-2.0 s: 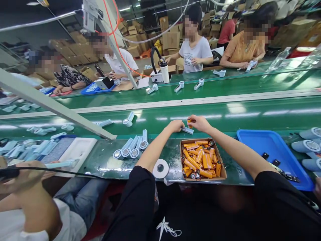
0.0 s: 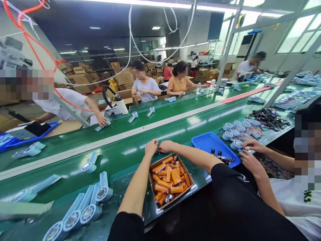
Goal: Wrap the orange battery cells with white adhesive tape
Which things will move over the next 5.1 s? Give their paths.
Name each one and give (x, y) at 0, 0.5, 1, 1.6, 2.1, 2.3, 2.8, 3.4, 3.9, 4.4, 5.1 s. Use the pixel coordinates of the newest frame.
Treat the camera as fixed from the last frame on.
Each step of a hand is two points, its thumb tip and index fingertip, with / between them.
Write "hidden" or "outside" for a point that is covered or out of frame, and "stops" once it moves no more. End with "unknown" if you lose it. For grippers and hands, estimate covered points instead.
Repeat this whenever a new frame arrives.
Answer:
white tape roll: (133, 214) (133, 214) (129, 215) (123, 215) (138, 210) (143, 198) (147, 198) (148, 202) (148, 209) (153, 215) (149, 207)
orange battery cell: (161, 149) (164, 149) (162, 149) (167, 158) stops
orange battery cell: hidden hidden hidden hidden hidden hidden hidden hidden (164, 189) (170, 195) (168, 181)
light blue fan housing: (158, 147) (157, 149) (153, 154) (148, 167) stops
left hand: (157, 142)/(158, 143) (147, 156)/(147, 151) (131, 233)/(134, 220) (131, 226)/(130, 218) (150, 216)/(145, 208) (154, 202)/(148, 194) (159, 203)/(154, 195) (160, 209)/(156, 201) (151, 218)/(157, 204) (153, 221)/(164, 212) (163, 210)/(158, 198)
right hand: (160, 151)/(161, 147) (167, 152)/(163, 148) (164, 150)/(163, 147) (159, 206)/(158, 200) (159, 188)/(157, 178) (160, 182)/(158, 177) (169, 172)/(164, 172) (166, 175)/(160, 169) (164, 190)/(171, 180) (169, 199)/(170, 195) (165, 187)/(173, 172)

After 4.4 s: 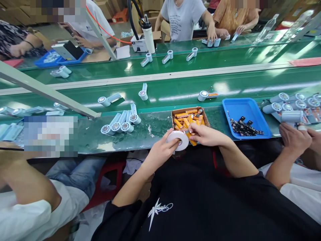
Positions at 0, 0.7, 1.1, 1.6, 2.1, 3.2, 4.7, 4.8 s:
white tape roll: (178, 140) (174, 134) (184, 152) (151, 127) (151, 127) (151, 127) (150, 131) (154, 128)
orange battery cell: (191, 135) (191, 123) (234, 103) (233, 122) (229, 112) hidden (207, 94) (207, 94)
light blue fan housing: (143, 92) (143, 92) (143, 92) (152, 84) (180, 96) (181, 97) (200, 94) (200, 94)
left hand: (172, 146)/(182, 144) (181, 143)/(179, 134) (181, 156)/(184, 150) (157, 95)/(154, 88) (170, 103)/(175, 103) (181, 94)/(181, 94) (155, 139)/(153, 134) (159, 138)/(157, 133)
right hand: (190, 137)/(192, 135) (190, 127)/(198, 119) (226, 108)/(239, 102) (227, 127)/(234, 120) (223, 118)/(226, 110) (181, 103)/(180, 100) (176, 139)/(174, 138) (176, 127)/(175, 123)

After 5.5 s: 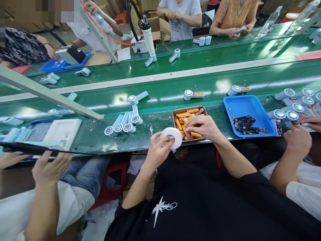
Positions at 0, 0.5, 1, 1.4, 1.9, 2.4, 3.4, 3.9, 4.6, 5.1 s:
white tape roll: (171, 138) (174, 137) (191, 152) (159, 131) (160, 131) (160, 131) (160, 131) (160, 131) (159, 130) (169, 133)
orange battery cell: (188, 129) (187, 133) (203, 111) (217, 125) (205, 106) (192, 85) hidden hidden (199, 88) (199, 88)
light blue fan housing: (137, 98) (137, 98) (137, 98) (137, 98) (144, 96) (166, 98) (169, 98) (173, 98) (192, 87) (192, 87)
left hand: (169, 144)/(174, 140) (169, 144)/(177, 140) (188, 158)/(190, 152) (159, 137)/(161, 128) (150, 100)/(150, 98) (165, 103)/(167, 103) (170, 96)/(172, 96) (165, 121)/(165, 116) (159, 140)/(164, 135) (167, 142)/(173, 135)
right hand: (185, 130)/(187, 129) (187, 138)/(181, 126) (205, 111)/(207, 103) (217, 123)/(219, 115) unknown

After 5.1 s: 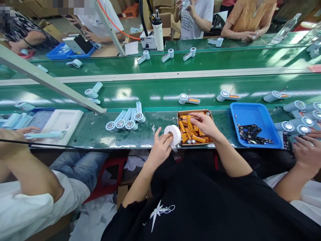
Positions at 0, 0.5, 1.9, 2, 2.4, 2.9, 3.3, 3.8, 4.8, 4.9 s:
white tape roll: (173, 135) (173, 138) (163, 130) (163, 130) (163, 130) (163, 130) (161, 130) (163, 125) (176, 133) (178, 135)
orange battery cell: (191, 123) (190, 130) (228, 92) (215, 86) (180, 93) (187, 96) (199, 102) stops
light blue fan housing: (139, 114) (139, 114) (165, 102) (173, 100) (175, 100) (176, 100) (190, 100) stops
left hand: (169, 144)/(176, 137) (167, 145)/(178, 141) (159, 108)/(161, 108) (166, 105)/(168, 105) (171, 99)/(173, 100) (175, 97)/(176, 96) (160, 140)/(163, 133) (167, 138)/(170, 132) (176, 144)/(180, 139) (177, 145)/(181, 140)
right hand: (188, 120)/(186, 117) (184, 138)/(182, 127) (222, 104)/(227, 94) (210, 96)/(213, 87) (178, 99)/(176, 94) (178, 106)/(176, 103) (212, 124)/(209, 120) (187, 159)/(185, 160) (197, 137)/(196, 135) (204, 128)/(200, 125)

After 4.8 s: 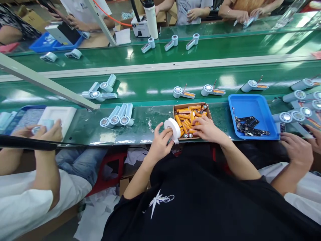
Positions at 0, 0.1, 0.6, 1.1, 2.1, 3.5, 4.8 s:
white tape roll: (172, 129) (173, 130) (179, 134) (180, 132) (161, 128) (161, 128) (152, 129)
orange battery cell: (197, 123) (200, 120) (197, 124) (196, 119) (214, 94) hidden (187, 91)
light blue fan housing: (126, 116) (126, 116) (126, 116) (126, 116) (158, 95) (173, 88) (180, 89)
left hand: (172, 140)/(176, 135) (173, 140)/(177, 135) (172, 142)/(184, 138) (187, 143)/(189, 135) (152, 105)/(156, 101) (173, 86)/(173, 87) (160, 137)/(157, 128)
right hand: (194, 131)/(193, 129) (200, 122)/(196, 120) (195, 128)/(192, 125) (197, 115)/(197, 111) (211, 106)/(220, 98) (176, 95)/(174, 92) (180, 141)/(176, 139)

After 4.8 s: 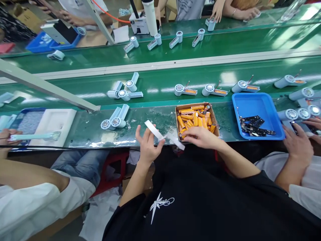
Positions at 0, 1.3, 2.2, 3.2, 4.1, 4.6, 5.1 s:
white tape roll: (154, 131) (179, 139) (155, 129) (160, 125) stops
orange battery cell: hidden (189, 134) (237, 102) (182, 84) hidden hidden (187, 92)
light blue fan housing: (129, 95) (129, 95) (129, 95) (177, 81) (183, 83) stops
left hand: (163, 139)/(160, 129) (173, 142)/(177, 141) (159, 136)/(160, 129) (172, 91)/(171, 92) (178, 84)/(178, 86) (180, 83)/(179, 85) (154, 89)/(150, 82)
right hand: (184, 143)/(180, 140) (189, 140)/(184, 129) (239, 104)/(249, 95) (180, 89)/(178, 82) (182, 93)/(179, 90) (185, 93)/(181, 91) (188, 93)/(183, 92)

